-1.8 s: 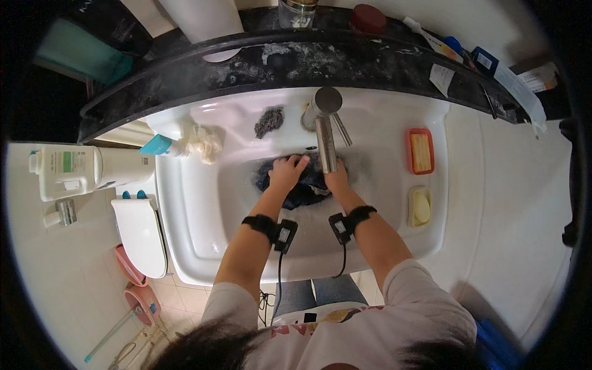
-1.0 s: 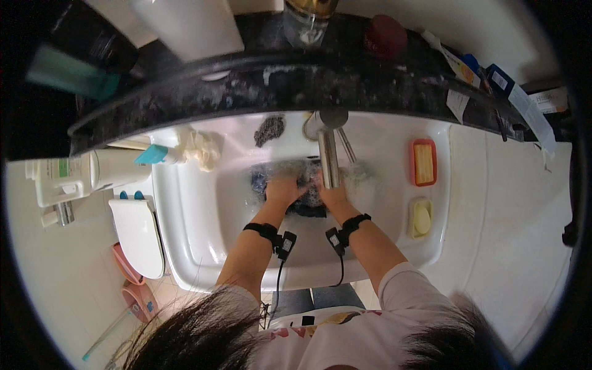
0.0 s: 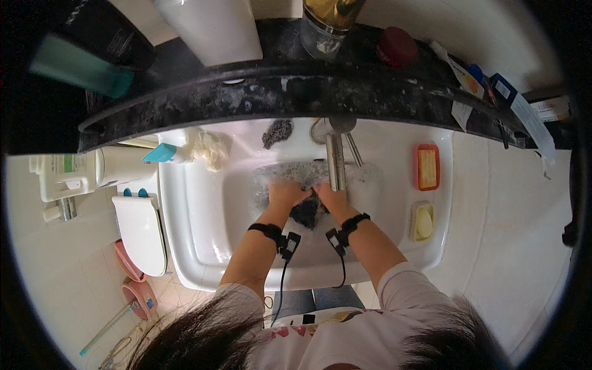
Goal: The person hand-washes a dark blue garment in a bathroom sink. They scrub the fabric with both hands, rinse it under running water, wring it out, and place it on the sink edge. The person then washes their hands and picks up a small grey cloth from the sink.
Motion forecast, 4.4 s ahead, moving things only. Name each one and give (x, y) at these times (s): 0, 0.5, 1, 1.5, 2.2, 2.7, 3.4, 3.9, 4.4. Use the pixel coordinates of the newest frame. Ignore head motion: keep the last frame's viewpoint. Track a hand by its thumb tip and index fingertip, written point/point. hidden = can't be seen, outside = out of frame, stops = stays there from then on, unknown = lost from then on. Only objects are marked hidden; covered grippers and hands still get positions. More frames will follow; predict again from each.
dark blue garment with white trim: (306, 203) (308, 215) (308, 205) (313, 216) (314, 204) (310, 209) (314, 221) (303, 254) (290, 263)
left hand: (310, 196)/(295, 188) (310, 227)/(295, 203) (310, 192)/(295, 182) (310, 225)/(299, 197) (307, 192)/(299, 178) (314, 215)/(301, 202) (284, 240)/(277, 224) (270, 272)/(273, 277) (253, 280)/(263, 266)
right hand: (315, 188)/(322, 180) (321, 218)/(331, 205) (313, 184)/(323, 182) (325, 218)/(333, 202) (322, 189)/(329, 184) (321, 201)/(325, 187) (343, 229)/(347, 212) (325, 259)/(317, 226) (310, 257)/(320, 232)

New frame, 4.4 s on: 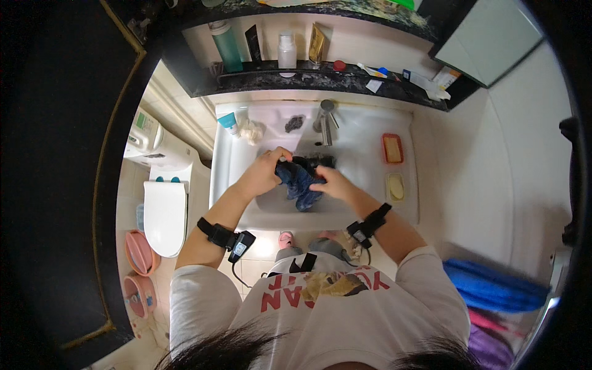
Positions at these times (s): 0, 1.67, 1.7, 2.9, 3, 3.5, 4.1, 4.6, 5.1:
dark blue garment with white trim: (300, 179) (357, 97) (356, 100) (271, 147) (271, 147) (279, 146) (304, 148) (315, 148) (321, 146)
left hand: (278, 178)/(287, 163) (312, 151)/(291, 126) (307, 146)/(289, 126) (269, 162)/(247, 139) (270, 164)/(250, 139) (276, 154)/(268, 125) (321, 176)/(292, 136) (308, 167)/(316, 155) (325, 170)/(295, 136)
right hand: (312, 185)/(318, 173) (354, 87)/(384, 65) (371, 89)/(394, 71) (316, 178)/(315, 176) (316, 177)/(315, 174) (278, 181)/(295, 119) (309, 128)/(324, 116) (329, 129)/(320, 121) (331, 123)/(329, 124)

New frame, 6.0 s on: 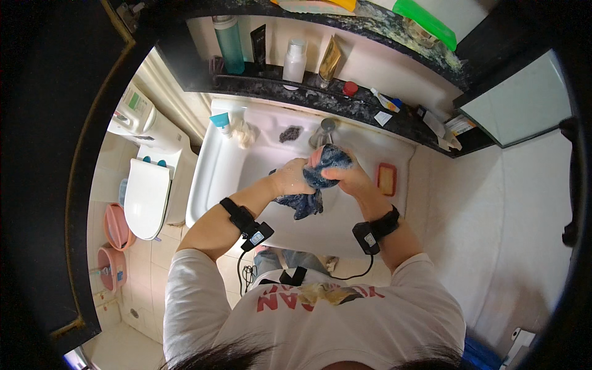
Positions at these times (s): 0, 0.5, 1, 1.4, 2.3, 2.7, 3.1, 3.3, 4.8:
dark blue garment with white trim: (317, 176) (314, 198) (343, 159) (337, 156) (344, 160) (344, 169) (351, 166) (353, 160) (334, 168)
left hand: (313, 192)/(314, 172) (309, 199)/(325, 185) (333, 191)/(327, 131) (312, 186)/(303, 148) (314, 178)/(310, 146) (308, 191)/(321, 167) (311, 181)/(321, 154) (326, 178)/(322, 129) (274, 149)/(298, 148)
right hand: (325, 174)/(319, 162) (312, 208)/(309, 197) (314, 169)/(328, 140) (323, 154)/(328, 141) (320, 164)/(324, 145) (314, 199)/(313, 176) (320, 202)/(321, 153) (316, 167)/(331, 135) (314, 170)/(320, 150)

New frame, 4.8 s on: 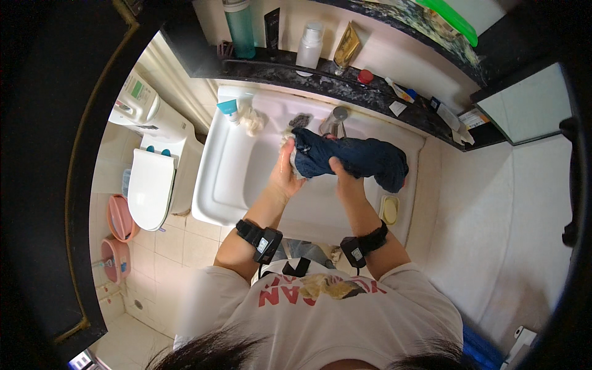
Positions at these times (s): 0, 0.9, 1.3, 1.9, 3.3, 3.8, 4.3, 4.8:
dark blue garment with white trim: (347, 157) (339, 214) (325, 222) (254, 174) (221, 183) stops
left hand: (286, 138)/(310, 136) (320, 170)/(317, 183) (312, 188)/(307, 197) (248, 193)/(235, 159) (314, 160)/(320, 162) (337, 155)/(332, 163) (300, 167)/(305, 166) (297, 170)/(304, 168)
right hand: (328, 159)/(334, 139) (312, 213)/(305, 206) (308, 227)/(300, 221) (239, 184)/(232, 173) (356, 145)/(344, 147) (333, 172)/(326, 171) (316, 167)/(313, 165) (326, 168)/(320, 165)

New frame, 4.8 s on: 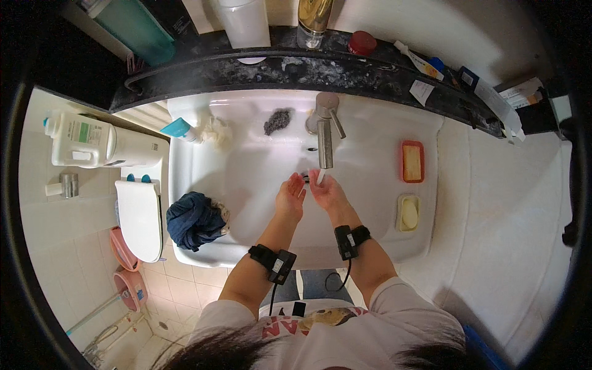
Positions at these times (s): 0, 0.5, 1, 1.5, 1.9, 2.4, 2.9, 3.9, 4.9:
left hand: (288, 180)/(296, 174) (309, 165)/(320, 162) (308, 158)/(312, 152) (300, 175)/(315, 169) (262, 150)/(279, 141) (311, 155)/(325, 151) (278, 218)/(271, 203) (258, 238)/(257, 236) (260, 233)/(258, 232)
right hand: (324, 170)/(316, 167) (381, 148)/(364, 141) (339, 172)/(323, 166) (339, 174)/(326, 167) (309, 146)/(294, 135) (354, 166)/(344, 155) (303, 165)/(290, 166) (316, 189)/(314, 176) (274, 158)/(275, 135)

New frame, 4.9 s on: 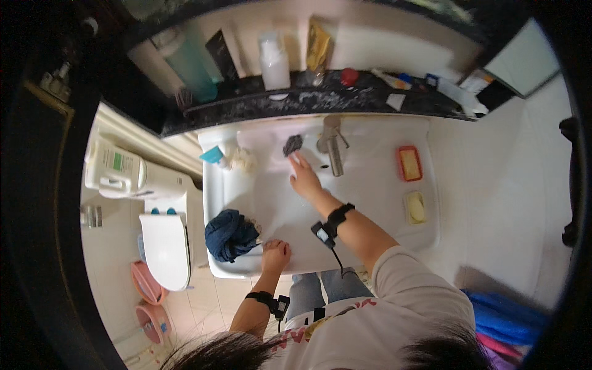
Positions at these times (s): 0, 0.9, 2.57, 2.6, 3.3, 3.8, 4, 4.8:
dark blue garment with white trim: (231, 235) (230, 234) (316, 233) (307, 232) (248, 215) (243, 200) (255, 212) (267, 223)
left hand: (287, 246)/(285, 246) (260, 249)/(253, 224) (307, 260)/(284, 214) (304, 261)/(289, 220) (237, 227)/(259, 204) (228, 210)/(237, 194) (245, 240)/(242, 203) (240, 246)/(236, 202)
right hand: (294, 178)/(292, 158) (350, 232)/(352, 225) (317, 240)/(333, 210) (308, 246)/(326, 210) (269, 271)/(302, 222) (268, 263)/(303, 220) (268, 266)/(312, 219) (278, 262)/(323, 214)

